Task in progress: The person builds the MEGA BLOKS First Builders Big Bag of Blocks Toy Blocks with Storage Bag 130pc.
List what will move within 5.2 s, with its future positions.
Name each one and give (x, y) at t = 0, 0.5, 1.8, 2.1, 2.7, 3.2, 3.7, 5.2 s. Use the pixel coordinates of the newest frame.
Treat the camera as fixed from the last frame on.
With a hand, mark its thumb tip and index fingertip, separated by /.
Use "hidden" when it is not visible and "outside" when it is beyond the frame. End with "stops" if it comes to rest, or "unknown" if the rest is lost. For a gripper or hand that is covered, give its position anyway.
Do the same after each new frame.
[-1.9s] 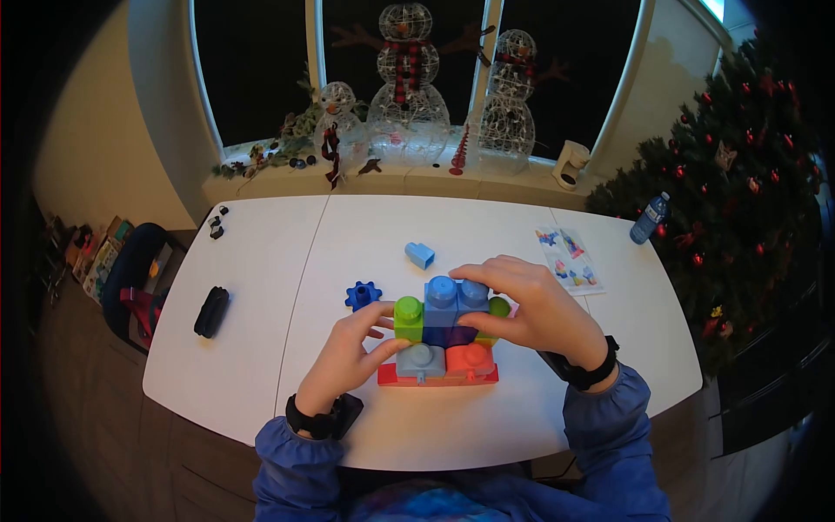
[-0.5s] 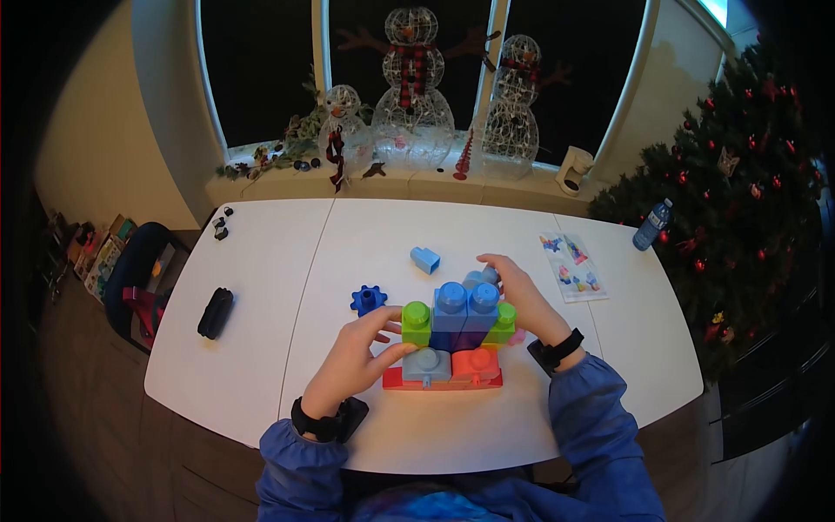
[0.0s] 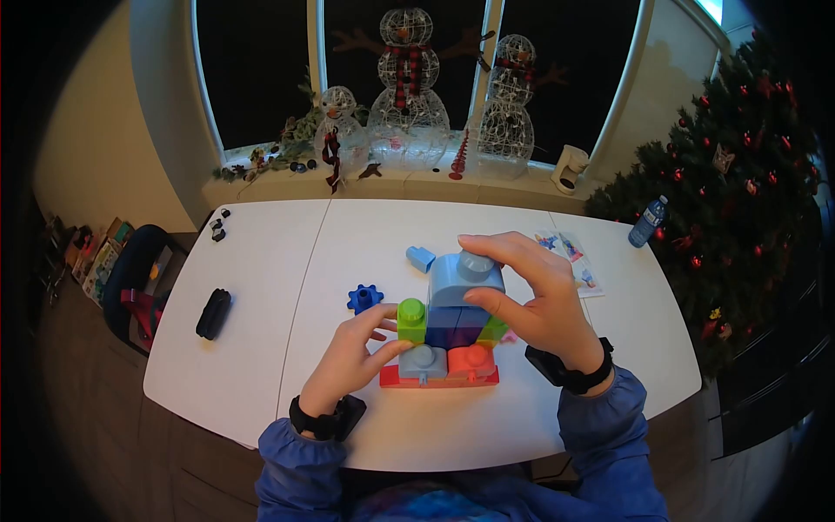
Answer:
small light blue single-stud block: (420, 258) (420, 258) (427, 210) (466, 223) (472, 253) (469, 249) (472, 238) (475, 238)
dark blue gear piece: (364, 299) (364, 299) (364, 299) (364, 299) (364, 299) (364, 299) (364, 299) (410, 386)
left hand: (410, 345)/(406, 310) (410, 345)/(406, 312) (432, 235)/(428, 188) (472, 257)/(489, 181) (478, 281)/(498, 222) (429, 374)/(409, 267) (423, 372)/(399, 290) (418, 408)/(400, 369)
right hand: (468, 296)/(463, 241) (464, 301)/(460, 250) (492, 318)/(495, 304) (491, 317)/(495, 304) unknown

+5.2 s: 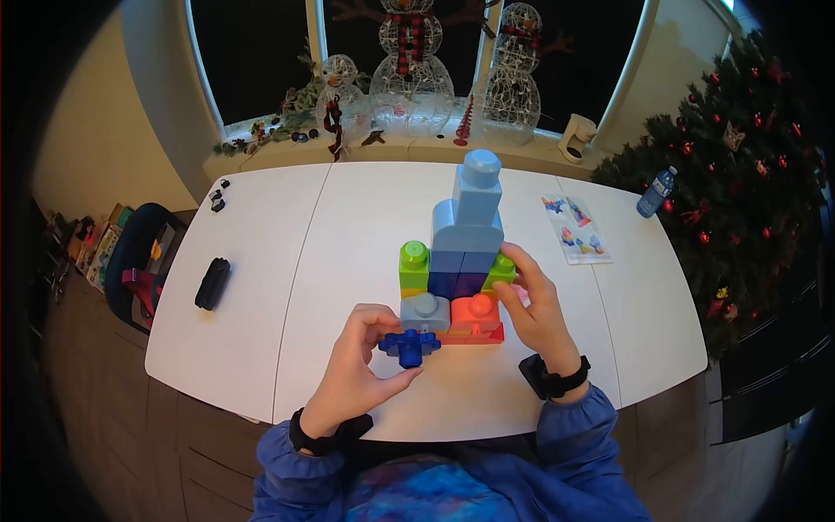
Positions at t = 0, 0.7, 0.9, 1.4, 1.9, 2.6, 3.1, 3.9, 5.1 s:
dark blue gear piece: (410, 346) (419, 334) (418, 331) (420, 334) (418, 333) (420, 331) stops
pink gear piece: (521, 292) (521, 292) (521, 292) (521, 292) (521, 292) (521, 292) (521, 292) (531, 308) (472, 334)
left hand: (419, 372)/(400, 329) (420, 357)/(398, 286) (420, 355)/(397, 246) (419, 357)/(405, 246) (418, 357)/(407, 321) (421, 352)/(394, 260) (423, 348)/(410, 256) (438, 302)/(446, 273) (440, 301)/(449, 273)

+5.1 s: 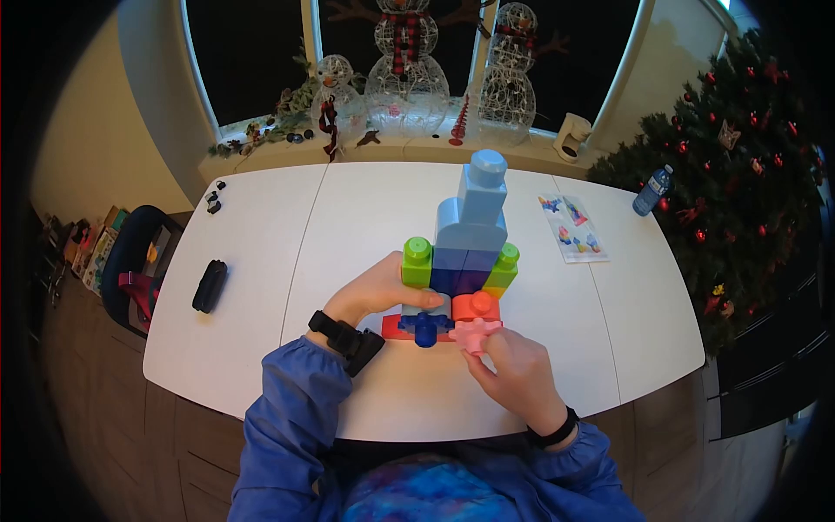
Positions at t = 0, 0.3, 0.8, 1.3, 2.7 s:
light blue curved block: (470, 230) (470, 229) (468, 195) (465, 185) (466, 187)
small light blue single-stud block: (483, 187) (483, 187) (476, 156) stops
dark blue gear piece: (425, 329) (425, 329) (431, 295) (429, 284) (430, 283)
pink gear piece: (474, 334) (475, 329) (478, 293) (475, 285) (478, 285)
multicolored block structure with red base: (454, 294) (454, 293) (455, 263) (456, 253) (455, 252)
left hand: (441, 301)/(449, 273) (440, 300)/(449, 274) (443, 267)/(446, 251) (439, 258)/(445, 233) (129, 373)/(129, 350)
right hand: (471, 352)/(489, 352) (472, 340)/(492, 346) (477, 330)/(490, 299) (477, 323)/(490, 284) (725, 358)/(719, 347)

